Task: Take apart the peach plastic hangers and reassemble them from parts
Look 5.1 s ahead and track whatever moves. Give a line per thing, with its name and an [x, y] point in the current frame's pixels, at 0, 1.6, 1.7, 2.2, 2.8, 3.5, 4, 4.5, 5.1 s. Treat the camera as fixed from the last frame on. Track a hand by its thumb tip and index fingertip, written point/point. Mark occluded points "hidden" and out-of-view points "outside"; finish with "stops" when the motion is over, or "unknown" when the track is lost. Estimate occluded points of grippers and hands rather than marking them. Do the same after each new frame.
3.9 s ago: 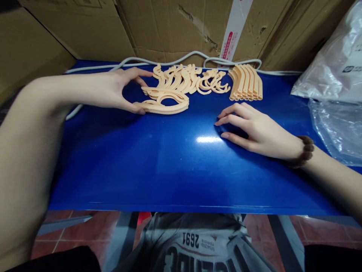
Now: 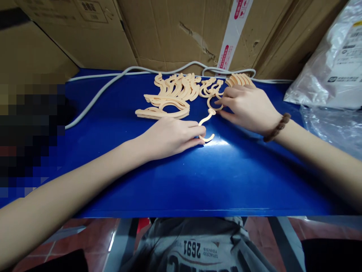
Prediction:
peach plastic hanger hook: [203, 127] [203, 128] [203, 128] [202, 128] [202, 126] [212, 131] [231, 110] [229, 104] [232, 105]
curved peach hanger arm: hidden [254, 90] [254, 90] [255, 90] [236, 134] [232, 124] [205, 127] [204, 130] [202, 131]
left hand: [205, 141]/[199, 139] [204, 141]/[199, 140] [204, 140]/[199, 140] [204, 140]/[200, 140] [204, 138]/[199, 137] [209, 137]/[210, 137] [210, 128]/[205, 115] [205, 132]/[203, 131] [208, 130]/[201, 133]
right hand: [217, 109]/[216, 108] [257, 94]/[252, 86] [258, 97]/[248, 88] [264, 98]/[253, 94] [245, 138]/[233, 135] [224, 129]/[215, 115] [223, 117]/[228, 125] [222, 115]/[224, 121] [226, 116]/[226, 101]

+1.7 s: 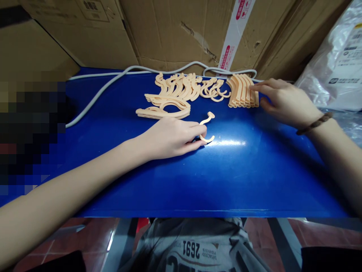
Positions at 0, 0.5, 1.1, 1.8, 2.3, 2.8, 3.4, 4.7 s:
peach plastic hanger hook: [203, 128] [203, 128] [202, 126] [213, 131] [232, 110] [230, 104] [233, 105] [233, 110]
curved peach hanger arm: [255, 91] [256, 91] [236, 134] [233, 125] [206, 127] [204, 130] [202, 131] [189, 130]
left hand: [205, 141]/[199, 140] [204, 140]/[200, 140] [205, 138]/[200, 137] [210, 137]/[211, 137] [210, 128]/[205, 115] [206, 132]/[203, 132] [209, 130]/[201, 134] [213, 133]/[206, 135]
right hand: [259, 98]/[249, 88] [265, 99]/[254, 95] [246, 139]/[234, 136] [225, 130]/[215, 116] [224, 118]/[228, 125] [223, 115]/[225, 121] [226, 117]/[227, 101] [225, 122]/[221, 105]

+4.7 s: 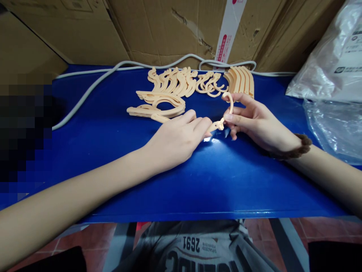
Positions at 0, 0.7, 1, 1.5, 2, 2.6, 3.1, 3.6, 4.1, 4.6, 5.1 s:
curved peach hanger arm: [184, 128] [182, 128] [182, 129] [182, 129] [182, 129] [189, 146] [181, 140] [179, 138] [182, 138] [187, 134] [190, 132]
left hand: [210, 130]/[203, 132] [209, 130]/[201, 130] [210, 130]/[202, 131] [208, 130]/[202, 130] [205, 131]/[202, 130] [216, 138]/[211, 143] [213, 139]/[206, 136] [211, 139]/[206, 138] [216, 139]/[206, 138] [209, 130]/[205, 127] [204, 131]/[198, 138]
right hand: [222, 118]/[218, 99] [224, 120]/[223, 91] [223, 120]/[220, 92] [224, 120]/[220, 91] [222, 122]/[219, 91] [218, 129]/[212, 96] [218, 126]/[216, 100] [218, 127]/[212, 96] [225, 119]/[214, 96] [223, 115]/[218, 98] [224, 114]/[222, 98]

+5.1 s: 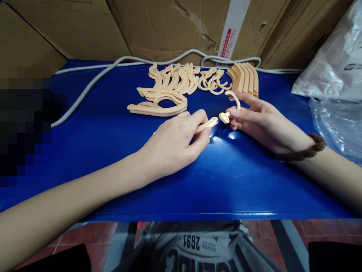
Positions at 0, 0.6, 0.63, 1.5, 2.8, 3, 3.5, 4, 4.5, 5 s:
peach plastic hanger hook: [237, 104] [236, 103] [236, 103] [238, 104] [238, 105] [238, 104] [237, 107] [235, 108] [235, 109] [233, 110]
curved peach hanger arm: [192, 131] [191, 130] [191, 130] [189, 131] [186, 129] [186, 129] [187, 128] [187, 128] [187, 129] [180, 137]
left hand: [207, 130]/[200, 137] [208, 129]/[204, 136] [208, 129]/[204, 136] [205, 132]/[204, 138] [206, 133]/[204, 132] [205, 133]/[203, 132] [205, 134]/[204, 133] [204, 135]/[204, 134] [206, 135]/[203, 136] [208, 136]/[208, 135]
right hand: [228, 112]/[226, 95] [230, 113]/[226, 94] [230, 113]/[226, 94] [227, 119]/[225, 93] [224, 120]/[223, 93] [224, 121]/[223, 93] [224, 121]/[219, 95] [226, 121]/[218, 99] [225, 122]/[218, 99] [220, 123]/[220, 98]

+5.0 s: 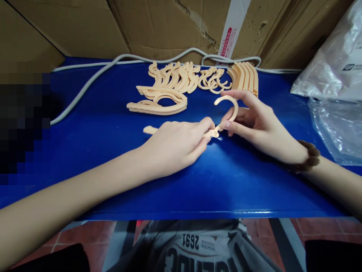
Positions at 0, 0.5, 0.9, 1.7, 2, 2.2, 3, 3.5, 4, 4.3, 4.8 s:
peach plastic hanger hook: [233, 109] [212, 94] [216, 94] [213, 95] [211, 97] [209, 96] [208, 94] [206, 91] [210, 94] [213, 98] [216, 102]
curved peach hanger arm: [180, 136] [182, 143] [185, 144] [183, 143] [182, 143] [180, 142] [177, 139] [176, 139] [178, 139] [179, 142] [179, 145]
curved peach hanger arm: [254, 78] [254, 78] [255, 77] [289, 50] [270, 59] [242, 96] [230, 117] [227, 129] [228, 128] [230, 128] [229, 133]
left hand: [208, 135]/[208, 134] [210, 123]/[207, 127] [212, 125]/[208, 128] [211, 122]/[207, 124] [209, 122]/[211, 122] [207, 120]/[211, 120] [203, 120]/[207, 117] [202, 117]/[207, 114] [210, 113]/[215, 116] [212, 118]/[217, 120] [213, 123]/[215, 125]
right hand: [220, 122]/[220, 97] [261, 81]/[270, 72] [249, 84]/[265, 75] [279, 74]/[301, 43] [264, 87]/[284, 36] [244, 114]/[238, 81] [228, 123]/[216, 119] [229, 135]/[210, 127] [223, 133]/[217, 130] [223, 131]/[222, 135] [220, 136]/[219, 137]

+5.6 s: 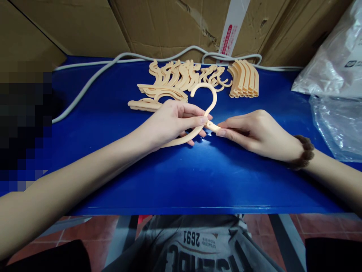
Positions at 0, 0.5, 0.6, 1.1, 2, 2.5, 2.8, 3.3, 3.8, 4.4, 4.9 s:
peach plastic hanger hook: [212, 95] [216, 99] [216, 100] [217, 106] [221, 106] [215, 105] [216, 107] [212, 104] [214, 108] [221, 106] [222, 107]
curved peach hanger arm: [179, 141] [181, 140] [183, 140] [186, 142] [172, 131] [170, 129] [172, 130] [173, 131] [199, 142] [210, 133] [210, 128]
curved peach hanger arm: [227, 132] [227, 133] [227, 134] [227, 135] [233, 125] [226, 108] [224, 108] [219, 105] [217, 107] [219, 103] [218, 106]
left hand: [213, 122]/[212, 122] [210, 122]/[216, 131] [208, 122]/[213, 134] [208, 124]/[209, 142] [208, 135]/[198, 132] [207, 130]/[194, 130] [207, 133]/[196, 132] [210, 137]/[196, 133] [215, 146]/[197, 144] [210, 133]/[206, 131] [208, 128]/[204, 126]
right hand: [216, 133]/[216, 138] [218, 139]/[211, 138] [218, 139]/[211, 138] [217, 137]/[213, 141] [220, 133]/[229, 127] [226, 124]/[217, 120] [222, 127]/[214, 118] [221, 127]/[207, 116] [224, 120]/[220, 122] [232, 116]/[229, 117] [234, 115]/[227, 115]

